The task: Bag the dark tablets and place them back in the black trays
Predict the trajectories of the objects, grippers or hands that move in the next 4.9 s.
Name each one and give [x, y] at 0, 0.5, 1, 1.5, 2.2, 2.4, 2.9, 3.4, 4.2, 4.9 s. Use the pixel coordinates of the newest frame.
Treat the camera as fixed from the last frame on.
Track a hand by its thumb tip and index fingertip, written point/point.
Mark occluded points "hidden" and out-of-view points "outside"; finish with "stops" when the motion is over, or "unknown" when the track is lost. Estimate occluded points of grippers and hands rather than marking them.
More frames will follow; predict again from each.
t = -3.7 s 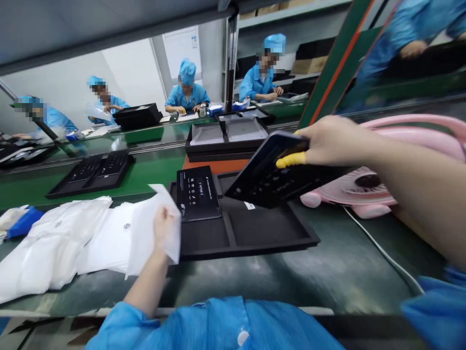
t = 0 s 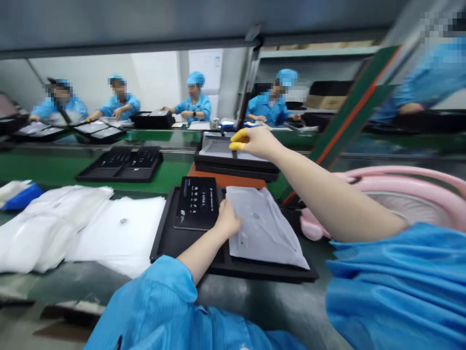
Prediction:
dark tablet: [197, 202] [196, 204] [195, 193] [228, 164] [217, 225] [222, 228] [213, 223] [187, 223] [204, 206] [196, 223]
translucent white bag: [120, 230] [120, 230] [119, 226] [161, 222] [173, 219] [171, 206] [172, 209] [180, 221] [204, 206] [196, 223]
left hand: [243, 217]/[237, 201] [156, 220]/[152, 220] [140, 213]/[144, 215] [174, 215]/[175, 219] [170, 189]/[170, 197] [183, 195]/[181, 204] [193, 222]/[190, 233] [228, 214]/[220, 224] [185, 196]/[180, 194] [178, 214]/[174, 206]
right hand: [233, 146]/[234, 141] [192, 180]/[195, 172] [188, 175]/[192, 170] [260, 155]/[268, 150] [236, 236]/[237, 231] [240, 230]/[240, 227] [238, 225]/[239, 220] [217, 218]/[217, 217] [243, 169]/[244, 160] [220, 201]/[219, 199]

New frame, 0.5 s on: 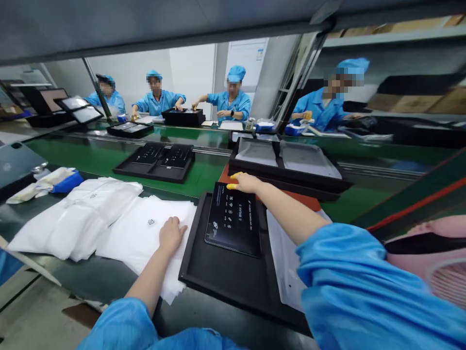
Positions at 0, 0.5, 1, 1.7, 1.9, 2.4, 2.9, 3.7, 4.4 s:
dark tablet: [233, 219] [240, 210] [398, 211] [283, 269] [287, 272] [270, 260] [236, 254] [257, 233] [230, 241]
translucent white bag: [146, 233] [147, 229] [193, 237] [213, 240] [216, 227] [215, 230] [227, 250] [256, 232] [230, 241]
left hand: [183, 226]/[179, 225] [168, 216]/[171, 219] [207, 228]/[207, 233] [211, 201]/[210, 211] [228, 212]/[225, 223] [239, 250]/[233, 262] [297, 254]/[284, 266] [228, 213]/[219, 207] [211, 227]/[207, 216]
right hand: [227, 188]/[230, 179] [227, 184]/[231, 178] [396, 184]/[405, 176] [309, 289]/[304, 279] [310, 279]/[306, 271] [304, 269]/[300, 258] [272, 251]/[268, 247] [329, 195]/[329, 180] [292, 237]/[286, 231]

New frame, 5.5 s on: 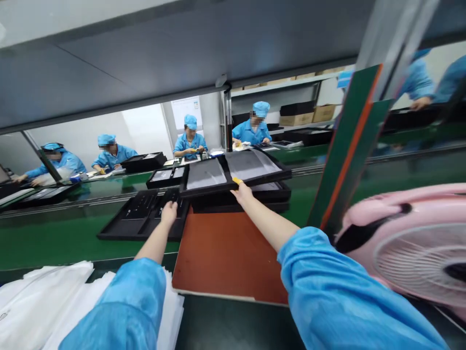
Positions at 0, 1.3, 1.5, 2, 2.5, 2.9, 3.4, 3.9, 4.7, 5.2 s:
black two-compartment tray: [146, 214] [150, 212] [146, 226] [163, 288] [239, 308] [248, 315] stops
dark tablet: [252, 163] [259, 174] stops
dark tablet: [163, 203] [169, 203] [165, 215] [194, 261] [263, 268] [266, 263] [266, 263] [267, 256] [333, 236] outside
dark tablet: [140, 205] [144, 203] [143, 211] [142, 256] [185, 276] [200, 271] stops
translucent white bag: [252, 163] [259, 174] stops
translucent white bag: [102, 306] [102, 306] [102, 306] [102, 306] [102, 306] [102, 306] [95, 341] [92, 348] [142, 345] outside
right hand: [235, 180]/[237, 180] [229, 219]/[233, 230] [208, 251]/[209, 254] [204, 291]/[204, 285] unknown

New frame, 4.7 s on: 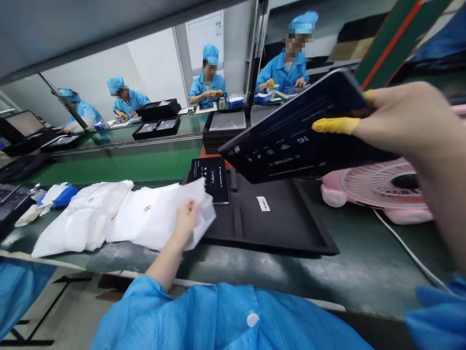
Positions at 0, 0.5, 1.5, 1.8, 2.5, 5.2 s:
dark tablet: [306, 136] [249, 206] [210, 204] [214, 204] [236, 186] hidden
translucent white bag: [175, 216] [190, 221] [211, 200] [226, 201] [255, 184] hidden
pile of white bags: [84, 217] [84, 217] [84, 217] [84, 217] [84, 217] [97, 215]
left hand: [197, 202]/[197, 208] [194, 199]/[194, 206] [260, 201]/[258, 210] [247, 214]/[245, 219] [211, 188]/[203, 184] [69, 228]/[74, 232]
right hand: [306, 130]/[325, 125] [272, 208]/[275, 209] [238, 206]/[238, 208] [238, 207]/[239, 209] [301, 171]/[280, 154] unknown

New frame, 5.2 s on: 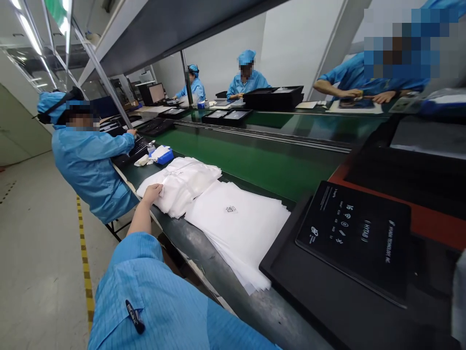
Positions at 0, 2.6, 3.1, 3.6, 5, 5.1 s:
dark tablet: [357, 238] [357, 238] [357, 238] [357, 238] outside outside
translucent white bag: [237, 222] [237, 222] [237, 222] [238, 219] [322, 286] [335, 290]
left hand: [161, 186]/[163, 191] [205, 164]/[202, 165] [269, 225]/[262, 219] [266, 221]/[259, 221] [286, 207]/[282, 217] [289, 203]/[285, 213]

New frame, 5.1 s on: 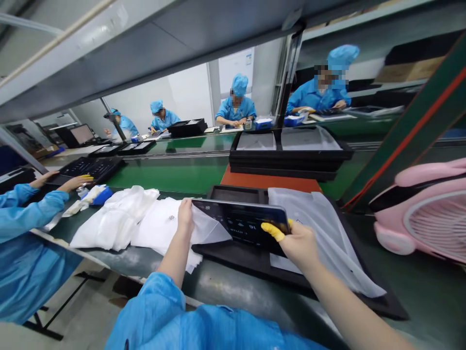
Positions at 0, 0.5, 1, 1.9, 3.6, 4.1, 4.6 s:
black two-compartment tray: [266, 241] [266, 241] [266, 241] [266, 241] [259, 231] [252, 136] [283, 138]
dark tablet: [317, 233] [317, 233] [317, 233] [317, 233] [310, 235] [296, 129] [315, 128]
dark tablet: [240, 223] [257, 224] [233, 212] [240, 204] [234, 220] [233, 132] [262, 129]
translucent white bag: [318, 233] [318, 233] [318, 233] [318, 233] [310, 235] [296, 129] [315, 128]
translucent white bag: [200, 228] [225, 203] [246, 206] [259, 203] [250, 219] [244, 128] [265, 127]
left hand: [191, 197]/[191, 203] [234, 223]/[233, 233] [279, 215]/[273, 224] [219, 191]/[215, 188] [206, 223]/[203, 224] [203, 148]/[204, 144] [236, 139]/[236, 140]
right hand: [263, 223]/[269, 228] [279, 220]/[280, 220] [258, 215]/[259, 222] [290, 183]/[277, 181] [368, 274]/[367, 271] [346, 137]/[348, 136] [372, 131]/[375, 135]

